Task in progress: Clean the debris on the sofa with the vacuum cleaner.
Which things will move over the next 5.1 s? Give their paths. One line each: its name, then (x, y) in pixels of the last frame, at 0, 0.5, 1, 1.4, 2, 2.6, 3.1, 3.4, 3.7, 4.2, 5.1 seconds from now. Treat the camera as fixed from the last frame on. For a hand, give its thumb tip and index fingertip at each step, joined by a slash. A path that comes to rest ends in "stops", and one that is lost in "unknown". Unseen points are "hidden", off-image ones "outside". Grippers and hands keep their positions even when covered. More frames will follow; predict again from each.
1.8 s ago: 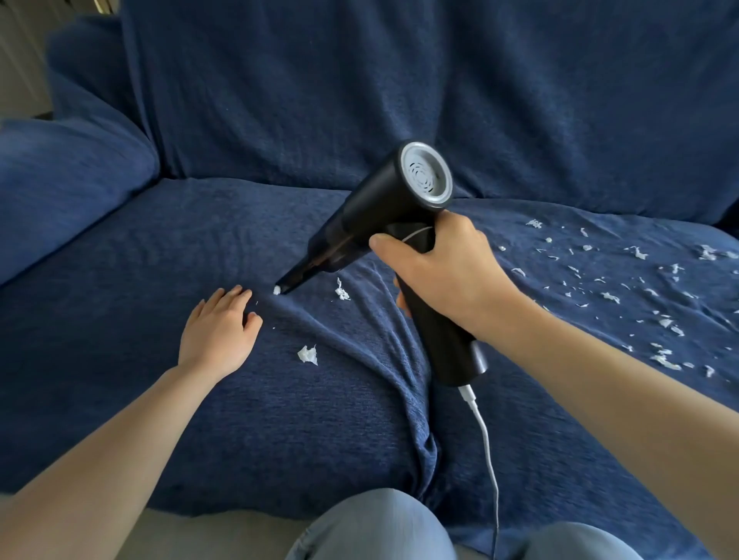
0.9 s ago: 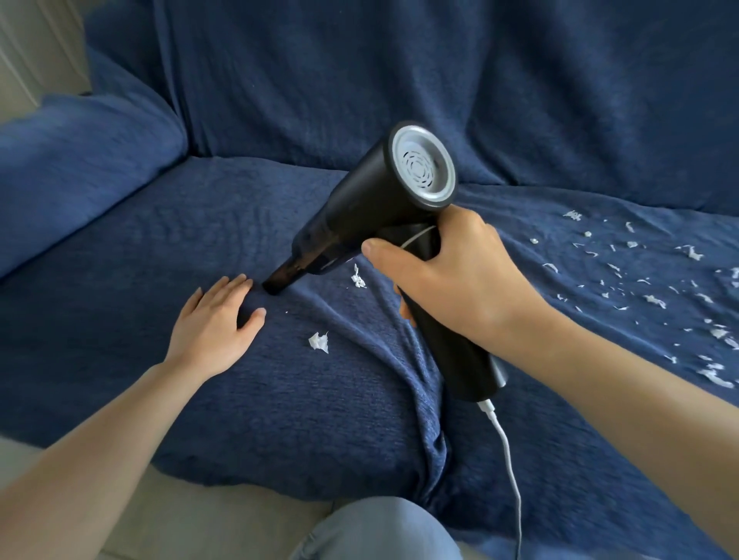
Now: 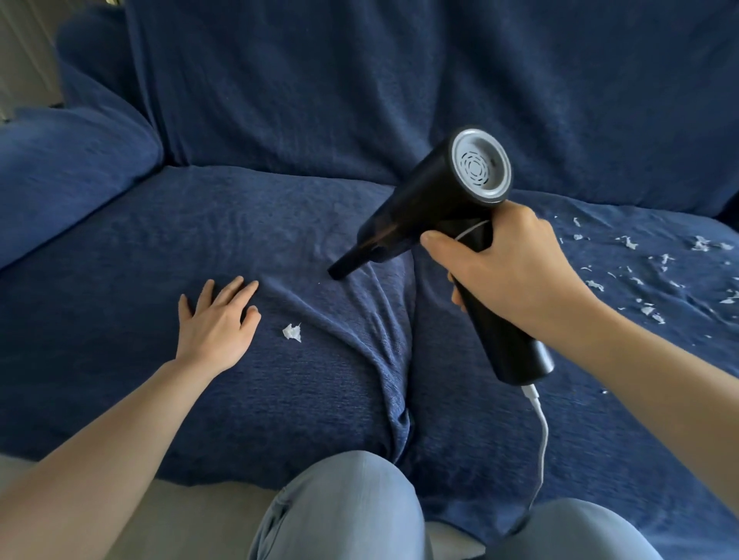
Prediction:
black handheld vacuum cleaner: (442, 208) (438, 212) (445, 250) (438, 247) (593, 197) (698, 185) outside (732, 200) (687, 177) (715, 170) (709, 161)
left hand: (250, 305)/(252, 280) (251, 305)/(254, 279) (261, 313)/(261, 286) (264, 312)/(260, 288) (400, 296)/(395, 267) (466, 293)/(463, 271) (467, 286)/(462, 272) (483, 274)/(479, 257) (479, 276)/(478, 258) (484, 265)/(478, 250) (484, 264)/(478, 248)
right hand: (429, 229)/(453, 244) (423, 238)/(450, 256) (430, 286)/(460, 298) (425, 277)/(461, 291) (575, 216)/(603, 227) (679, 202)/(696, 226) outside (708, 217)/(724, 243) (669, 190)/(680, 206) (697, 182)/(713, 196) (698, 169)/(704, 179)

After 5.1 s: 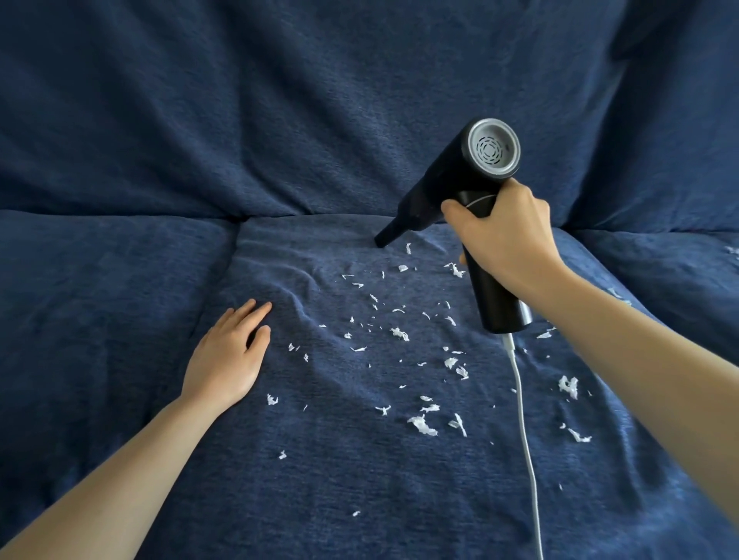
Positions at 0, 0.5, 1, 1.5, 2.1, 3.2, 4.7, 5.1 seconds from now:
black handheld vacuum cleaner: (465, 184) (514, 187) (497, 211) (427, 219) (505, 204) (406, 238) (490, 284) (463, 303)
left hand: (264, 323)/(268, 300) (264, 324)/(269, 302) (260, 335)/(263, 312) (256, 351)/(257, 323) (257, 351)/(258, 324) (250, 367)/(251, 336) (244, 390)/(246, 356) (245, 394)/(244, 359)
right hand: (453, 194)/(470, 205) (493, 201)/(512, 215) (481, 222)/(507, 231) (412, 235)/(434, 246) (486, 216)/(513, 229) (387, 258)/(418, 263) (467, 310)/(498, 321) (437, 330)/(477, 352)

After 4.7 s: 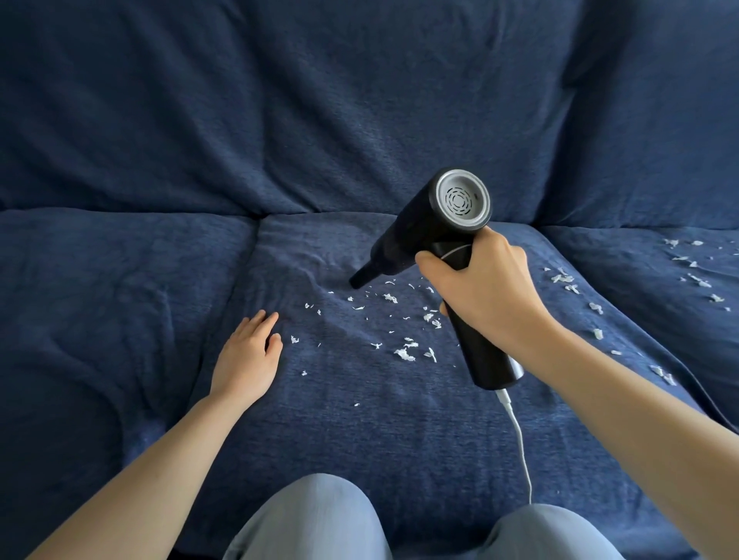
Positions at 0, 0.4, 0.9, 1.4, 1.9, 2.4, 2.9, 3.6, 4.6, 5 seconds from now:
black handheld vacuum cleaner: (434, 233) (416, 239) (402, 255) (413, 282) (430, 303) (450, 310) (494, 269) (674, 334) (605, 262) (543, 242)
left hand: (274, 332)/(274, 310) (274, 334)/(272, 312) (273, 336)/(273, 315) (271, 336)/(273, 315) (274, 340)/(272, 317) (279, 340)/(273, 317) (280, 325)/(282, 308) (329, 354)/(323, 330) (334, 333)/(326, 310) (335, 328)/(326, 307)
right hand: (421, 248)/(441, 256) (401, 255)/(423, 267) (388, 273)/(418, 285) (397, 307)/(431, 318) (415, 332)/(452, 341) (440, 350)/(474, 371) (484, 306)/(508, 326) (667, 379)/(692, 406) (594, 288)/(608, 308) (536, 267)/(549, 281)

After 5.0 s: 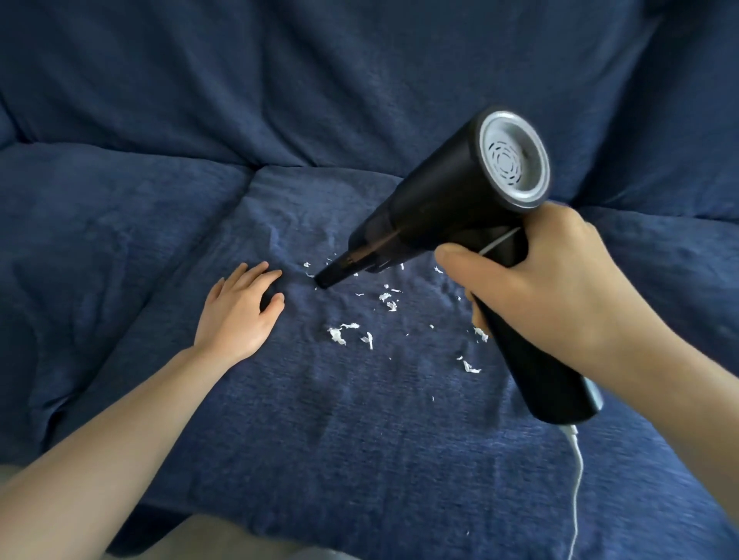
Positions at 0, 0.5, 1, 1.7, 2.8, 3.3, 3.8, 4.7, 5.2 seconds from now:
black handheld vacuum cleaner: (465, 212) (450, 200) (500, 205) (472, 206) (554, 173) (532, 190) (568, 203) (523, 262) (596, 263)
left hand: (277, 293)/(276, 270) (280, 287)/(278, 265) (283, 291)/(276, 265) (277, 296)/(271, 267) (309, 284)/(308, 259) (301, 290)/(300, 264) (298, 293)/(297, 266) (298, 316)/(296, 287) (298, 317)/(296, 287)
right hand: (446, 247)/(472, 269) (432, 228)/(454, 255) (475, 228)/(499, 256) (452, 231)/(476, 253) (532, 185)/(550, 209) (514, 212)/(536, 243) (543, 221)/(563, 257) (496, 295)/(533, 309) (566, 292)/(592, 300)

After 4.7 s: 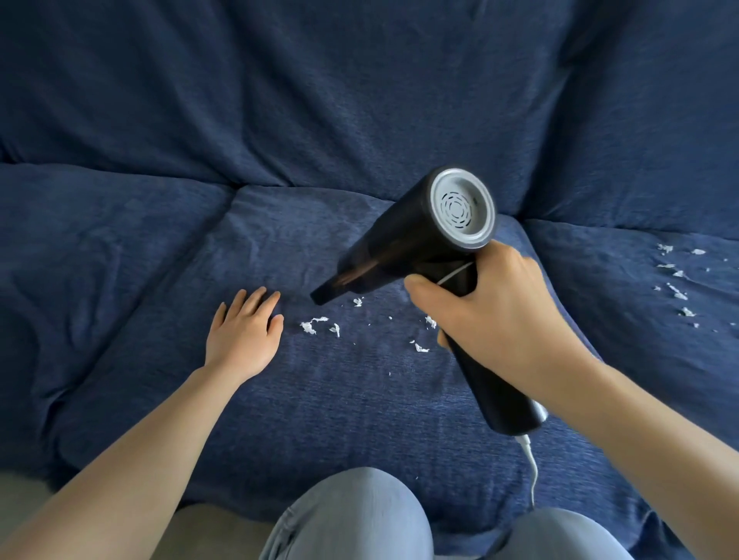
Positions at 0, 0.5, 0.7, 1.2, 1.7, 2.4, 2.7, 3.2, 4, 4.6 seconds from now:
black handheld vacuum cleaner: (428, 248) (477, 249) (469, 265) (408, 288) (468, 292) (563, 290) (563, 303) (588, 320) (686, 309) (643, 295)
left hand: (276, 313)/(274, 289) (276, 313)/(274, 288) (276, 313)/(274, 289) (275, 323)/(273, 297) (274, 322)/(274, 296) (332, 327)/(330, 300) (329, 329)/(329, 302) (328, 331)/(328, 303) (359, 318)/(353, 292) (369, 321)/(360, 295)
right hand: (411, 271)/(438, 282) (457, 268)/(480, 275) (453, 288)/(480, 288) (399, 322)/(438, 322) (452, 328)/(482, 330) (543, 311)/(573, 328) (541, 337)/(570, 357) (569, 360)/(594, 370) (668, 348)/(696, 385) (628, 328)/(659, 346)

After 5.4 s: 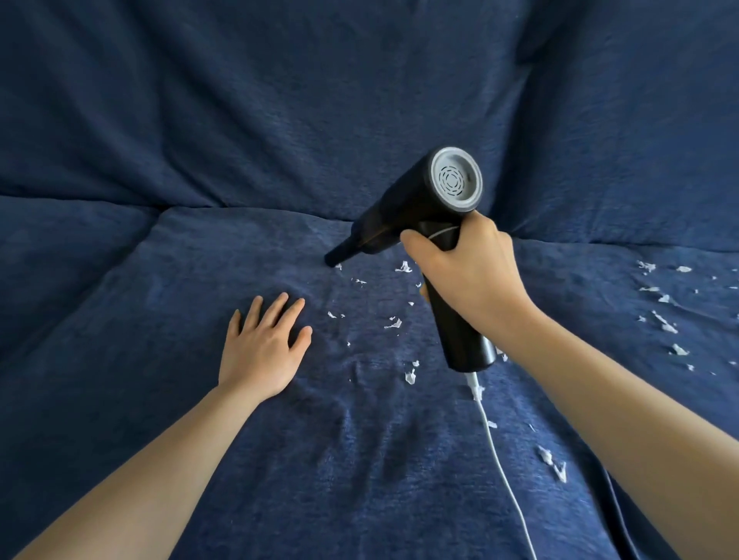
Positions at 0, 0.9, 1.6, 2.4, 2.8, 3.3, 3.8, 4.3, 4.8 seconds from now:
black handheld vacuum cleaner: (424, 215) (427, 222) (450, 242) (469, 247) (537, 238) (502, 274) (578, 276) (602, 275) (654, 293)
left hand: (306, 327)/(299, 294) (303, 331)/(294, 305) (302, 332)/(294, 307) (302, 331)/(295, 303) (302, 331)/(293, 304) (319, 353)/(309, 321) stops
right hand: (410, 227)/(430, 243) (409, 234)/(430, 248) (429, 263)/(454, 279) (454, 270)/(477, 289) (513, 257)/(538, 291) (483, 298)/(509, 319) (554, 303)/(575, 338) (574, 302)/(600, 332) (623, 326)/(654, 364)

